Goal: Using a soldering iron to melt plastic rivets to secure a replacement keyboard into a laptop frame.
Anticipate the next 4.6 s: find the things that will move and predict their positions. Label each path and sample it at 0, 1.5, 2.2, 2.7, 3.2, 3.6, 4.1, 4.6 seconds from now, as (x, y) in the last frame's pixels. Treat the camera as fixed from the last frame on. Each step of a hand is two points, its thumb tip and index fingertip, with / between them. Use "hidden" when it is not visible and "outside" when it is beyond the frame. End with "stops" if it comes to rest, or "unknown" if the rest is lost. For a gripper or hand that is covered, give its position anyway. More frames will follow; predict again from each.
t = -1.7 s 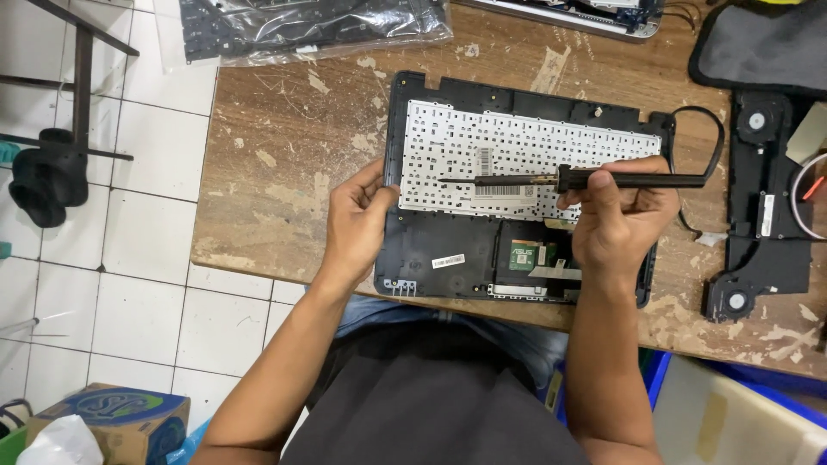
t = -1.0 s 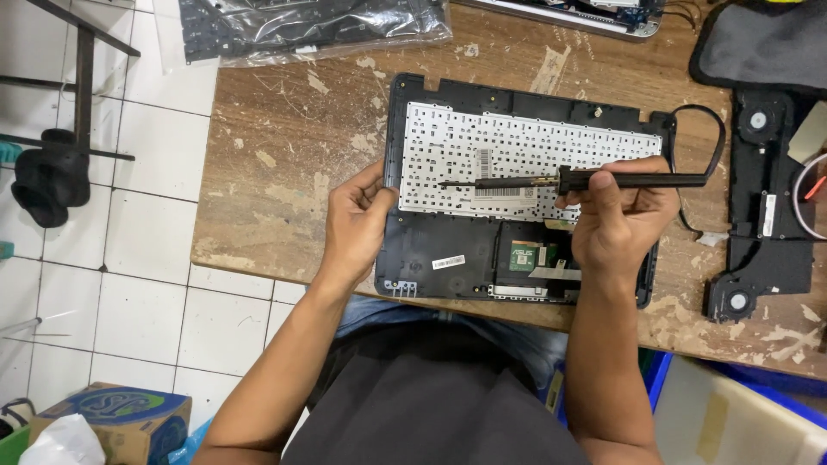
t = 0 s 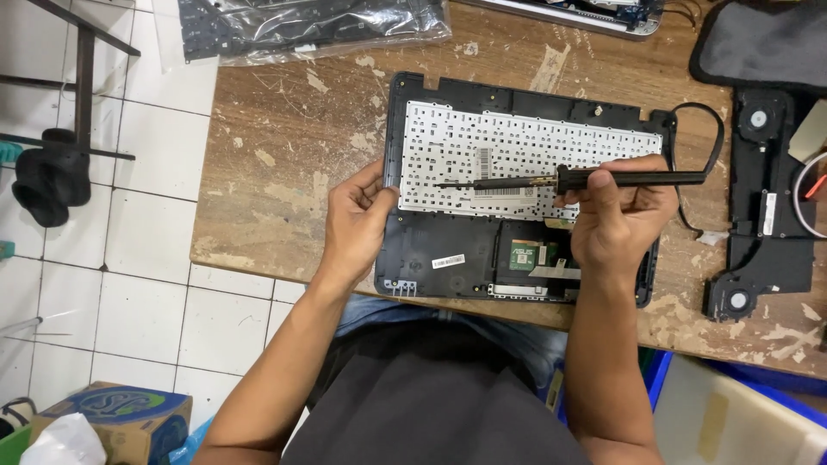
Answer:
black soldering iron: (575, 180) (541, 181) (536, 182) (532, 184) (523, 189) (511, 180) (509, 172) (503, 171)
right hand: (601, 172)/(604, 176) (553, 170)/(564, 172) (550, 172)/(560, 172) (539, 175)/(556, 176) (528, 183)/(554, 181) (485, 162)/(515, 164) (474, 161)/(498, 169) (463, 162)/(491, 168)

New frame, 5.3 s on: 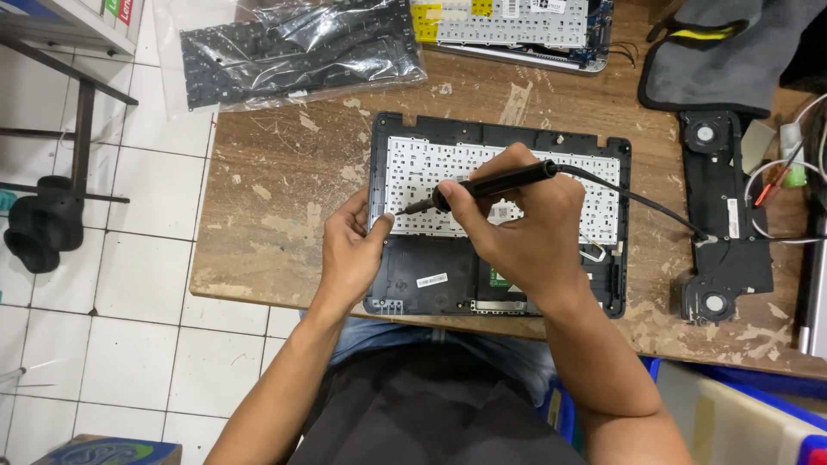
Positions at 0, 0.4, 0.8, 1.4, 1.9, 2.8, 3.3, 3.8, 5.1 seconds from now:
black soldering iron: (478, 189) (497, 185) (505, 190) (507, 194) (512, 193) (522, 192) stops
right hand: (451, 177)/(472, 181) (483, 175)/(506, 176) (508, 179)/(522, 184) (515, 183)/(526, 187) (525, 179)/(533, 186) (538, 177)/(543, 185) (542, 177)/(547, 187) (543, 178)/(547, 187) (535, 179)/(538, 188)

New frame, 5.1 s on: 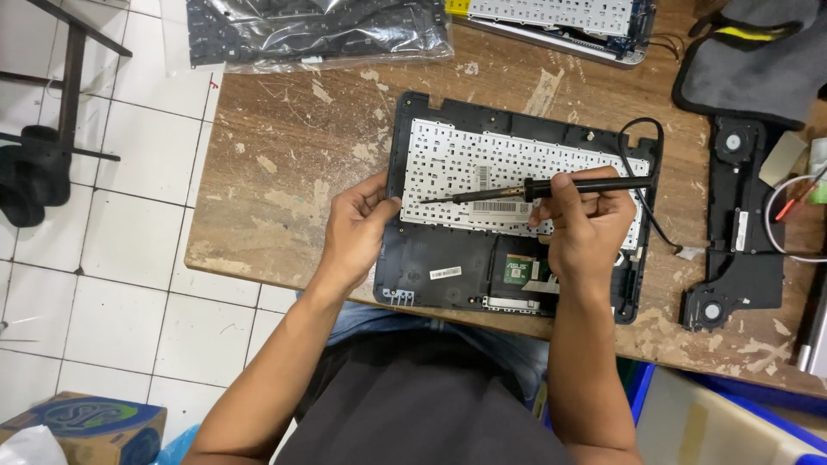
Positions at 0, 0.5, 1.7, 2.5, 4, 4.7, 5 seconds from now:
black soldering iron: (541, 189) (561, 193) (524, 184) (550, 216) (541, 215) stops
black laptop frame with silver-backed keyboard: (516, 208) (531, 211) stops
left hand: (398, 200)/(407, 173) (404, 194)/(407, 167) (388, 155)/(393, 148) (414, 189)/(415, 187) (416, 188)/(422, 181) stops
right hand: (561, 175)/(562, 185) (584, 181)/(584, 191) (542, 176)/(544, 184) (569, 209)/(572, 217) (561, 208)/(564, 215) stops

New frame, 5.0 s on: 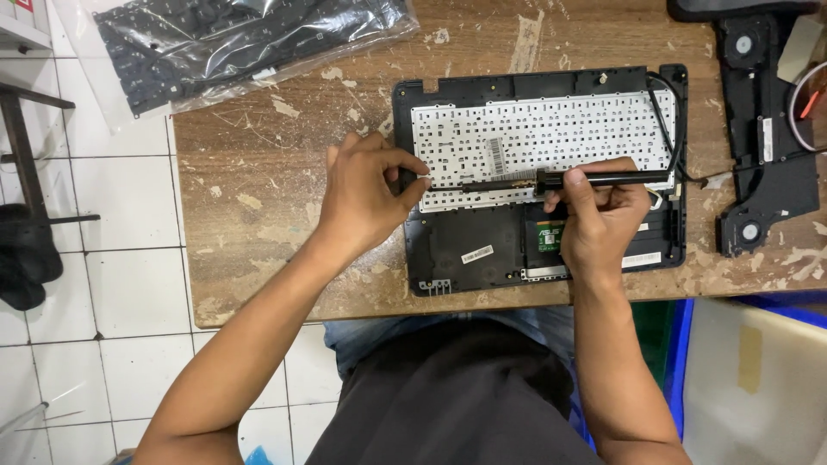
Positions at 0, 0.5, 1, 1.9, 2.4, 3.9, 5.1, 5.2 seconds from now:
right hand: (572, 169)/(575, 174) (568, 170)/(573, 173) (565, 171)/(572, 174) stops

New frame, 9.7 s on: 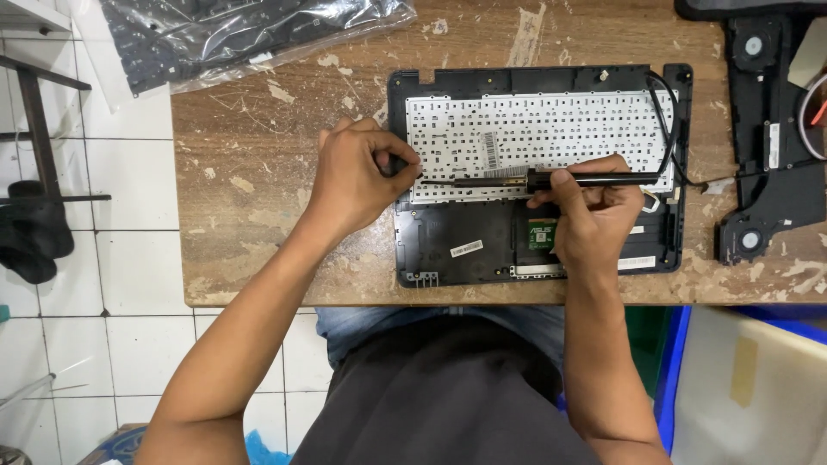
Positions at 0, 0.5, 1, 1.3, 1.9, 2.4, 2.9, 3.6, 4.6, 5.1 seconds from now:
black soldering iron: (544, 180) (547, 179) (546, 179) (544, 178) (546, 177) (550, 174) (564, 176) (568, 173) (560, 169) (561, 171)
left hand: (413, 177)/(413, 165) (405, 170)/(410, 161) (410, 178)/(412, 173) (413, 177)/(413, 173) (376, 178)/(376, 161) (409, 241)/(382, 198) (425, 210)/(405, 189) (420, 186)/(411, 180) (418, 183)/(412, 169) (417, 181)/(413, 169)
right hand: (557, 171)/(567, 173) (563, 171)/(572, 172) (562, 169)/(570, 171) (560, 169)/(569, 170) (558, 168)/(569, 170) (562, 163)/(570, 168) (581, 164)/(589, 172) (587, 163)/(593, 171) (579, 156)/(585, 166) (578, 153)/(586, 168)

